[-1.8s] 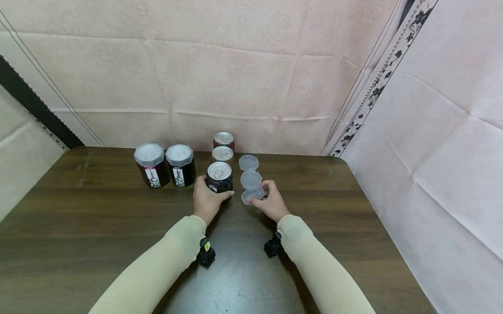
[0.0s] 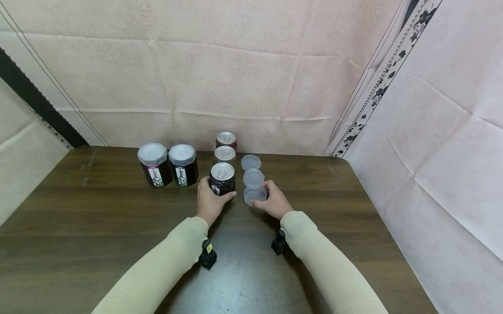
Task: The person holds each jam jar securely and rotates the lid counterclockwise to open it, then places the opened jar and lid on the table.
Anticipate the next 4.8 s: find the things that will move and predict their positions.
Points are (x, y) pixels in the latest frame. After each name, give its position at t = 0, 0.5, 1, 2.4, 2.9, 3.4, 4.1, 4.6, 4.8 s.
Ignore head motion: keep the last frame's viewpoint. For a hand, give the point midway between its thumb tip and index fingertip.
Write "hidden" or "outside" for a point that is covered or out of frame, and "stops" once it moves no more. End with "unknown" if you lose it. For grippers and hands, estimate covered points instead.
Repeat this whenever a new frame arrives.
left hand: (221, 184) (221, 185) (219, 186) (205, 193) (200, 193) (191, 194) (179, 196) (168, 194) (166, 193)

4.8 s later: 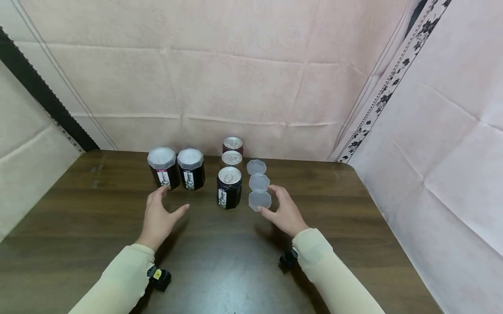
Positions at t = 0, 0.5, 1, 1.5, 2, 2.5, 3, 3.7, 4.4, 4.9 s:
left hand: (174, 196) (170, 194) (165, 191) (163, 190) unknown
right hand: (261, 197) (257, 196) (249, 197) (241, 199) (234, 199) (228, 195) (221, 194) (210, 190) (203, 185) (198, 186)

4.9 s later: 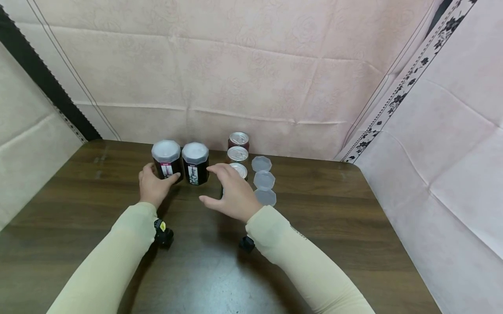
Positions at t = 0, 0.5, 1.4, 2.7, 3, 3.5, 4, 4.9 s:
dark jam jar with pink label: (168, 164) (168, 164) (168, 162) (168, 163) (168, 163) (167, 162) (161, 167) (172, 182)
translucent octagonal plastic lid: (166, 150) (166, 150) (166, 150) (166, 150) (166, 150) (165, 149) (159, 152) (170, 170)
left hand: (163, 168) (164, 166) (165, 162) (165, 164) (165, 164) (163, 162) (158, 165) (169, 184)
right hand: (203, 183) (200, 182) (200, 183) (200, 185) (201, 185) (203, 186) (206, 188) (216, 191)

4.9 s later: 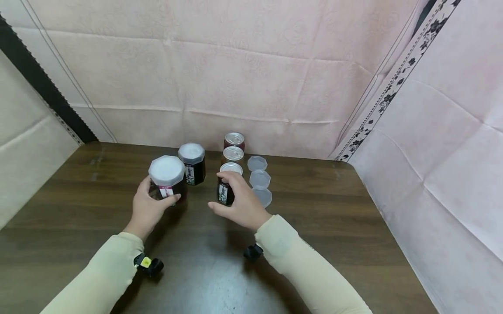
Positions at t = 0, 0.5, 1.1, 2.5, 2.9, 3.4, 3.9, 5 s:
dark jam jar with pink label: (169, 181) (180, 189) (196, 198) (214, 204) (215, 205) (215, 205) (216, 206) (217, 212)
translucent octagonal plastic lid: (167, 169) (179, 178) (196, 188) (220, 195) (223, 197) (226, 197) (228, 197) (229, 204)
left hand: (166, 184) (177, 193) (192, 201) (211, 206) (213, 206) (214, 207) (217, 209) (216, 214)
right hand: (211, 189) (216, 192) (215, 193) (213, 193) (214, 195) (217, 194) (220, 195) (220, 203)

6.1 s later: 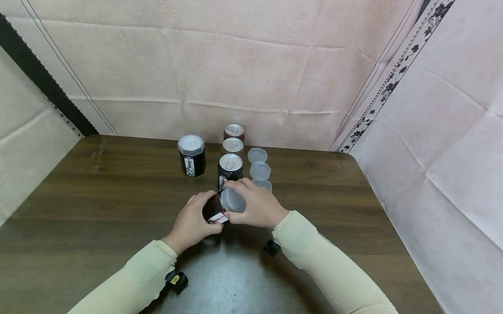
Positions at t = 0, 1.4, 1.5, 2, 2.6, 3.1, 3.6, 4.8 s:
translucent octagonal plastic lid: (233, 200) (235, 205) (234, 205) (233, 208) (248, 196) (253, 199) (258, 198) (262, 196)
right hand: (223, 199) (224, 206) (224, 206) (223, 209) (236, 197) (244, 199) (249, 197) (253, 196)

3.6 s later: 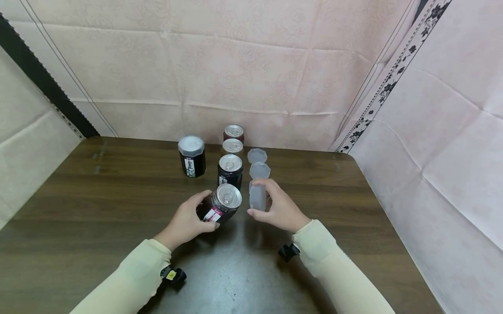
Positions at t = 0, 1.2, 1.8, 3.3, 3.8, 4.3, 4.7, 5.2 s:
dark jam jar with pink label: (219, 205) (221, 198) (220, 196) (224, 194) stops
translucent octagonal plastic lid: (258, 198) (262, 196) (262, 197) (267, 202) stops
left hand: (213, 208) (214, 201) (214, 199) (220, 197) stops
right hand: (249, 197) (253, 196) (254, 197) (259, 201) (261, 201) (263, 202) stops

